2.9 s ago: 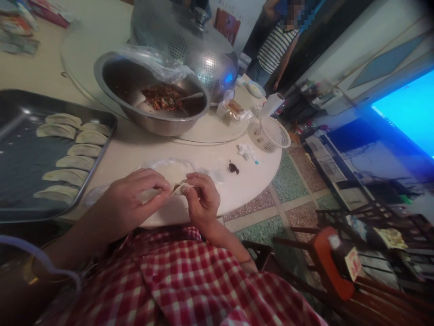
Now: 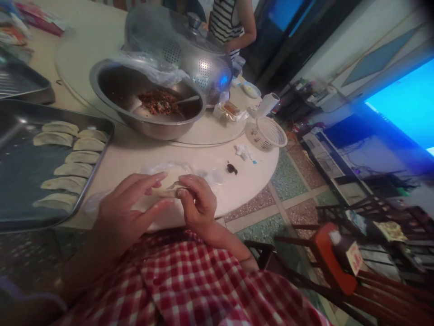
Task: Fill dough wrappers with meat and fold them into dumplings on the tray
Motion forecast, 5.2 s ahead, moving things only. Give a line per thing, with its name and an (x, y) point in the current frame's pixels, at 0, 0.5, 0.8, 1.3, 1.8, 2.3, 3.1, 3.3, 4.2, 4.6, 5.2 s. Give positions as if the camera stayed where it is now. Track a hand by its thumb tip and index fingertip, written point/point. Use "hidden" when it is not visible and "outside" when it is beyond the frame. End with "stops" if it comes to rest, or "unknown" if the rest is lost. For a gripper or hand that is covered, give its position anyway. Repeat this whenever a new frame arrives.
pale folded dumpling: (168, 191) (171, 184) (178, 180) (191, 182) (194, 183) (193, 185) (189, 185) (190, 183) (190, 182) (191, 183) (195, 185)
left hand: (168, 192)/(169, 180) (171, 186)/(169, 167) (182, 178)/(183, 161) (191, 181)/(187, 171) (195, 184)/(189, 175) (197, 186)/(189, 179) (197, 188)/(189, 179) (200, 186)/(189, 178) (200, 184)/(191, 176) (201, 187)/(192, 176) (203, 188)/(195, 178)
right hand: (182, 191)/(176, 180) (185, 186)/(178, 174) (187, 177)/(177, 161) (211, 187)/(205, 184) (205, 196)/(197, 185) (200, 197)/(192, 186) (196, 193)/(188, 184) (201, 192)/(192, 188) (198, 197)/(193, 183) (201, 197)/(193, 182) (207, 200)/(195, 189)

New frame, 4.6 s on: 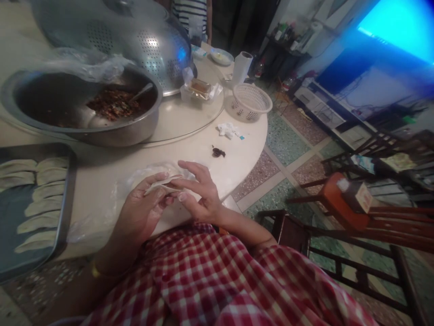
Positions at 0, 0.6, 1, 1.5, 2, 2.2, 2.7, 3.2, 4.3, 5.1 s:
pale folded dumpling: (162, 186) (167, 186) (173, 185) (175, 189) (172, 189) (173, 189) (179, 187) (181, 187) (184, 185) (188, 191)
left hand: (170, 187)/(164, 178) (173, 188)/(168, 178) (179, 188)/(169, 180) (190, 193)/(174, 190) (185, 190)/(172, 182) (184, 187)/(170, 185) (189, 187)/(178, 186) (189, 187)/(179, 185) (186, 184)/(178, 184) (192, 190)/(190, 190)
right hand: (178, 196)/(168, 182) (184, 198)/(173, 189) (193, 185)/(188, 179) (184, 182)/(184, 185) (183, 187)/(175, 191) (189, 182)/(181, 181) (190, 182)/(190, 186) (186, 180)/(184, 184) (189, 187)/(187, 187) (209, 164)/(187, 163)

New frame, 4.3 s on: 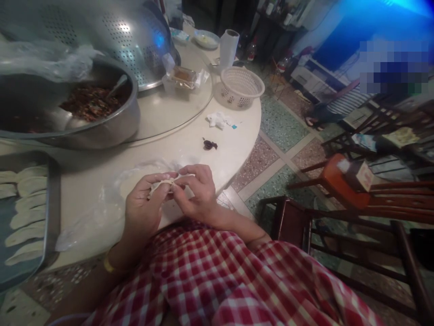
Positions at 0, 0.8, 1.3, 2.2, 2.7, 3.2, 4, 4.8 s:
pale folded dumpling: (169, 183) (175, 189) (181, 204) (184, 203) (182, 204) (183, 201) stops
left hand: (171, 182)/(164, 182) (178, 187)/(178, 187) (182, 208)/(184, 204) (188, 205)/(191, 200) (186, 204)/(187, 197) (182, 202)/(183, 192) (174, 198)/(175, 202) (175, 197)/(178, 199)
right hand: (174, 185)/(172, 184) (196, 158)/(172, 159) (188, 164)/(163, 166) (191, 166)/(162, 169) (195, 165)/(165, 164) (203, 166)/(174, 159) (208, 170)/(189, 160) (206, 173)/(189, 160)

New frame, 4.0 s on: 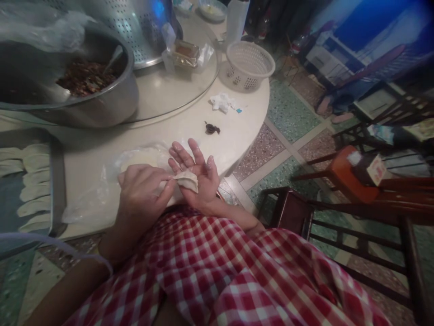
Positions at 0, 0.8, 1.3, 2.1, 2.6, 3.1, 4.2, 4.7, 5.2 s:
pale folded dumpling: (180, 181) (180, 180) (181, 178) (179, 177) (177, 182) (177, 185) (183, 193) stops
left hand: (172, 178)/(173, 183) (173, 178)/(176, 180) (171, 178)/(173, 178) (173, 177)/(172, 176) (170, 181)/(173, 177) (173, 185)/(177, 177) (184, 189)/(184, 190) (187, 193)/(190, 192) (189, 193)/(194, 195)
right hand: (208, 153)/(188, 141) (205, 155)/(188, 141) (207, 153)/(191, 140) (206, 151)/(189, 139) (197, 153)/(178, 144) (189, 157)/(171, 148) (178, 160)/(150, 158) stops

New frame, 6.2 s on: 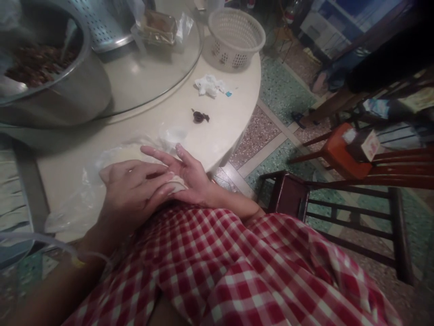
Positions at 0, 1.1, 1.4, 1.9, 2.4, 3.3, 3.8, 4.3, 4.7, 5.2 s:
pale folded dumpling: (171, 184) (163, 189) (162, 187) (147, 191) (130, 206) outside outside outside outside outside
left hand: (169, 182)/(171, 179) (151, 192)/(151, 190) (146, 193)/(149, 193) (137, 194)/(136, 185) (127, 206)/(128, 199) outside outside outside outside outside

